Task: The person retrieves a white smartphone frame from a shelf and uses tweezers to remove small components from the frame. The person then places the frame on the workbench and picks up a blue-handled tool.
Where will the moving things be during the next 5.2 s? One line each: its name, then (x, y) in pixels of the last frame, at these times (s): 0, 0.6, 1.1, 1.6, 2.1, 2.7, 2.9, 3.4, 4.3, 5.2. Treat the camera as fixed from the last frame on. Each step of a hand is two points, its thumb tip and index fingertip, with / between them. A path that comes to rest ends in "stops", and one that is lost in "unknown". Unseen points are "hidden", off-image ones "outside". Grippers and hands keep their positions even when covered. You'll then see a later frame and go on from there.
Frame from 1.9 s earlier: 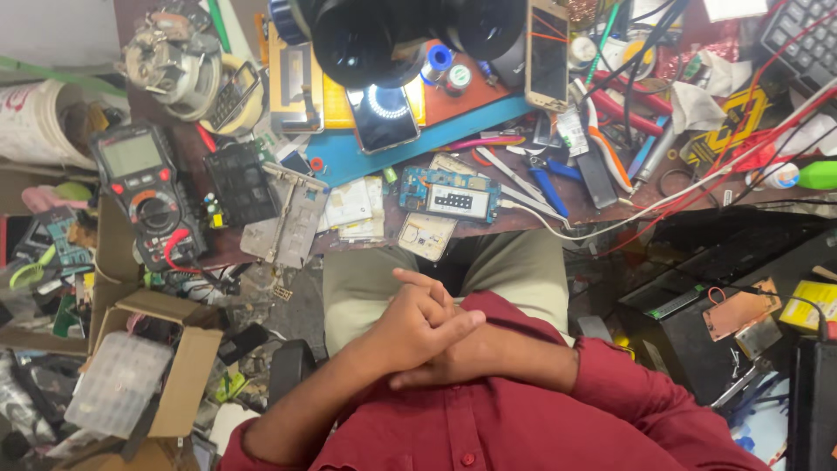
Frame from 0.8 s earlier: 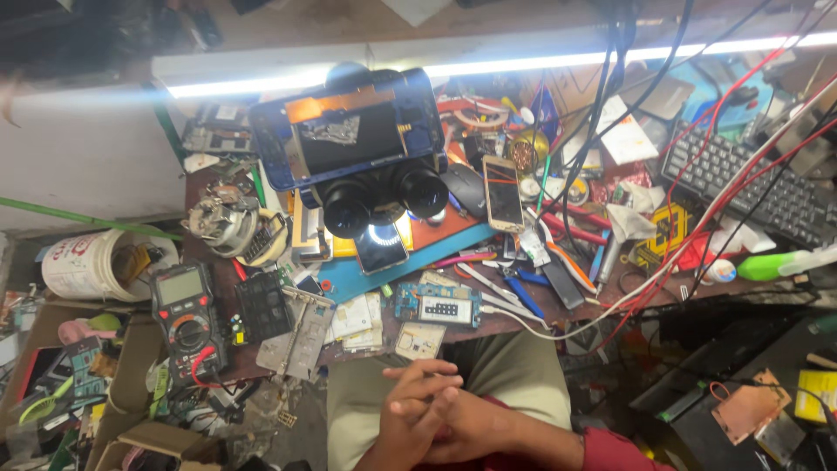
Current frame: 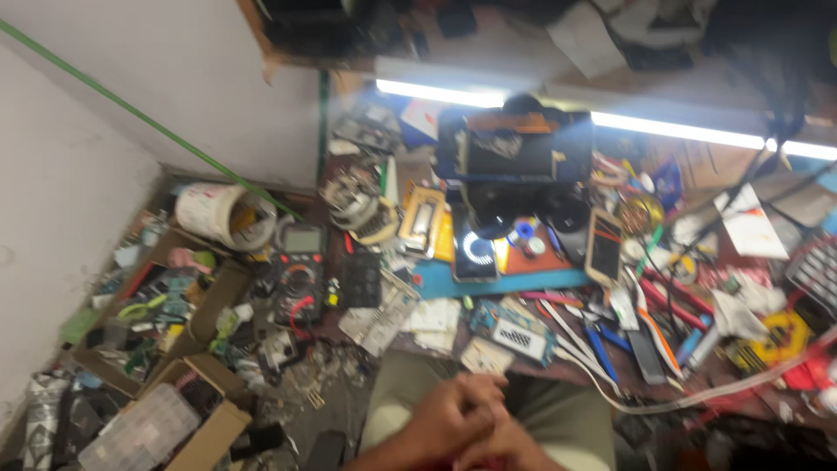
left hand: (495, 406)/(499, 394) (507, 411)/(524, 399) (477, 385)/(498, 368) (506, 405)/(517, 373) (507, 402)/(522, 382) (505, 402)/(498, 417) (512, 413)/(499, 434) (493, 427)/(492, 431) (371, 339)/(388, 329) unknown
right hand: (444, 422)/(442, 404) (543, 406)/(549, 404) (498, 447)/(490, 444) outside outside outside outside outside outside outside

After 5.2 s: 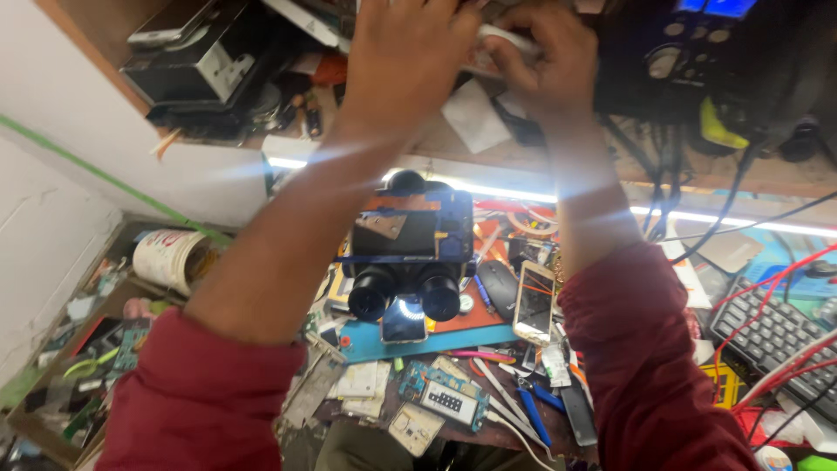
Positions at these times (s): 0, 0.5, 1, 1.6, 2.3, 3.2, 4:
orange and white flat package: (494, 37) outside outside stops
red and white printed package: hidden hidden hidden outside outside hidden (276, 87)
black phone chassis: hidden hidden hidden hidden (472, 1) outside (454, 47)
right hand: (498, 42)/(506, 29) (511, 38)/(520, 20) (501, 53)/(517, 27) (500, 57)/(514, 30) (500, 11)/outside outside (458, 10)/outside

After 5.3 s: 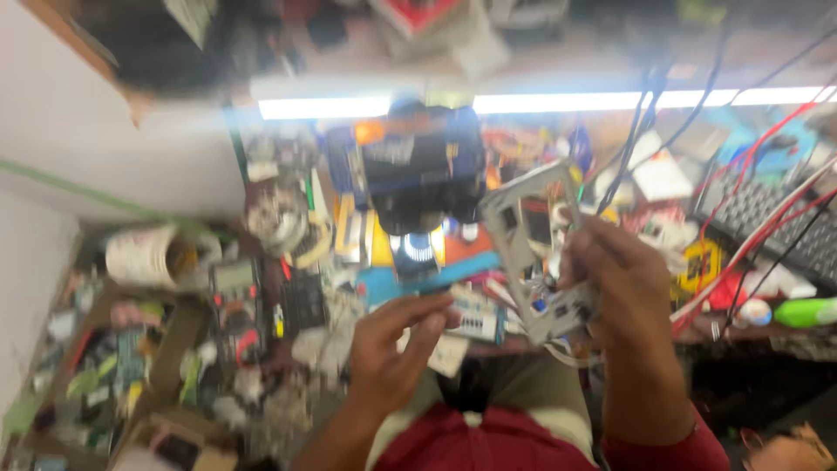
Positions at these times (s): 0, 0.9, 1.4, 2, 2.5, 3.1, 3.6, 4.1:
white smartphone frame: (540, 251) (514, 424) (515, 435) (521, 395) (538, 389) (540, 387) (528, 419) (530, 441)
left hand: (434, 312)/(445, 291) (464, 406)/(475, 392) (496, 438)/(495, 403) (477, 445)/(475, 419) (478, 446)/(471, 422) (477, 435)/(465, 426) (481, 433)/(468, 410) (483, 434)/(476, 394)
right hand: (584, 234)/(571, 229) (549, 428)/(539, 373) (517, 417)/(507, 386) (541, 434)/(553, 450) (557, 438)/(565, 469) (563, 444)/(571, 469) (550, 425)/(553, 403) (557, 421)/(536, 393)

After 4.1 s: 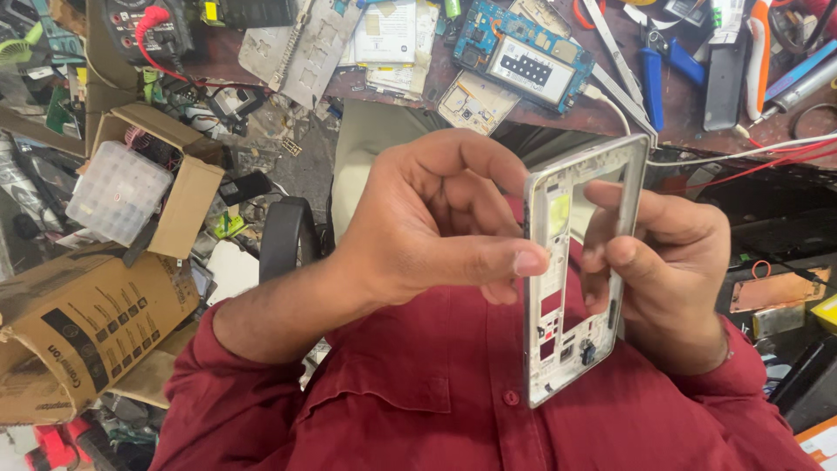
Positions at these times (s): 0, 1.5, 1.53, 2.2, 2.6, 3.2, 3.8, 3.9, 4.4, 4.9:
white smartphone frame: (578, 268) (558, 235) (544, 221) (433, 215) (416, 237) (427, 232) (425, 246) (425, 245) (433, 270) (444, 279)
curved-tip metal tweezers: (624, 99) (624, 99) (624, 99) (624, 99) (624, 99) (624, 99) (575, 130) (579, 130) (564, 227) (492, 250)
left hand: (518, 255)/(521, 190) (497, 211)/(492, 167) (494, 196)/(489, 155) (424, 165)/(429, 164) (401, 192)/(411, 188) (409, 202)/(425, 181) (410, 218)/(428, 200) (411, 217)/(428, 198) (419, 252)/(435, 220) (424, 275)/(447, 229)
right hand: (622, 246)/(600, 198) (592, 257)/(592, 179) (574, 239)/(578, 168) (560, 133)/(569, 104) (593, 54)/(603, 44) (628, 96)/(636, 86) (613, 122)/(624, 117) (632, 129)/(643, 123) (635, 209)/(639, 198) (556, 247)/(580, 242)

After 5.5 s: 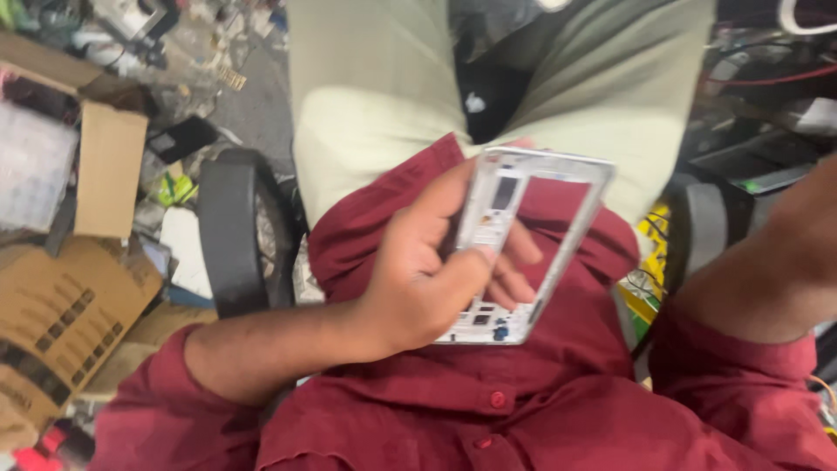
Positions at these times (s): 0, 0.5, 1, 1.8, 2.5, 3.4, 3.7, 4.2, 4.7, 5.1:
white smartphone frame: (521, 246) (495, 256) (507, 245) (535, 259) (533, 257) (529, 287) (524, 283) (521, 269) (543, 239) (502, 227)
straight metal tweezers: hidden hidden hidden hidden hidden (690, 208) (670, 196) (678, 192) (687, 250) (610, 236)
left hand: (477, 254)/(509, 155) (466, 246)/(496, 162) (476, 243)/(505, 145) (485, 275)/(544, 175) (528, 276)/(547, 195) (514, 235)/(548, 235) (489, 204)/(540, 231) (505, 218)/(546, 213) (535, 265)/(549, 214) (499, 234)/(465, 229)
right hand: (831, 105)/(786, 132) outside unknown

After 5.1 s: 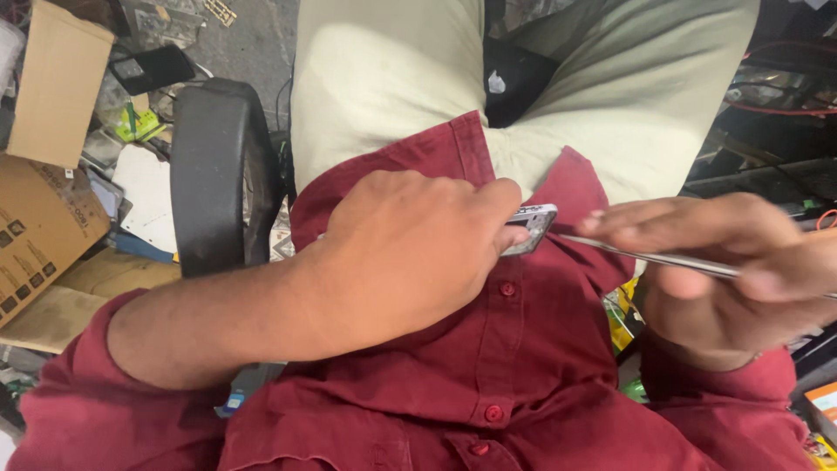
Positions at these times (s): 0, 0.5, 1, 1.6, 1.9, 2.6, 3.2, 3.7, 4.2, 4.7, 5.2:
white smartphone frame: (523, 228) (519, 238) (520, 234) (517, 241) (514, 241) (514, 235) (500, 250) (495, 253) (552, 211) (544, 201) (540, 196)
straight metal tweezers: (693, 264) (675, 263) (658, 285) (653, 247) (647, 271) (646, 271) (661, 239) (634, 227) (670, 205) (651, 209) (643, 207)
left hand: (520, 236)/(480, 223) (520, 249)/(474, 229) (522, 250)/(467, 238) (482, 243)/(459, 243) (497, 247)/(462, 244) (508, 247)/(461, 238) (500, 264)/(457, 250) (501, 267)/(456, 253) (531, 227)/(550, 177) (505, 232)/(540, 169) (507, 223)/(538, 170)
right hand: (676, 269)/(783, 250) (609, 259)/(682, 250) (581, 273)/(661, 272) (585, 240)/(646, 232) (565, 250)/(620, 247) (580, 265)/(622, 260) (566, 234)/(603, 234) (561, 240)/(606, 236) (683, 223)/(688, 190) (648, 218)/(657, 212) (638, 211)/(644, 208)

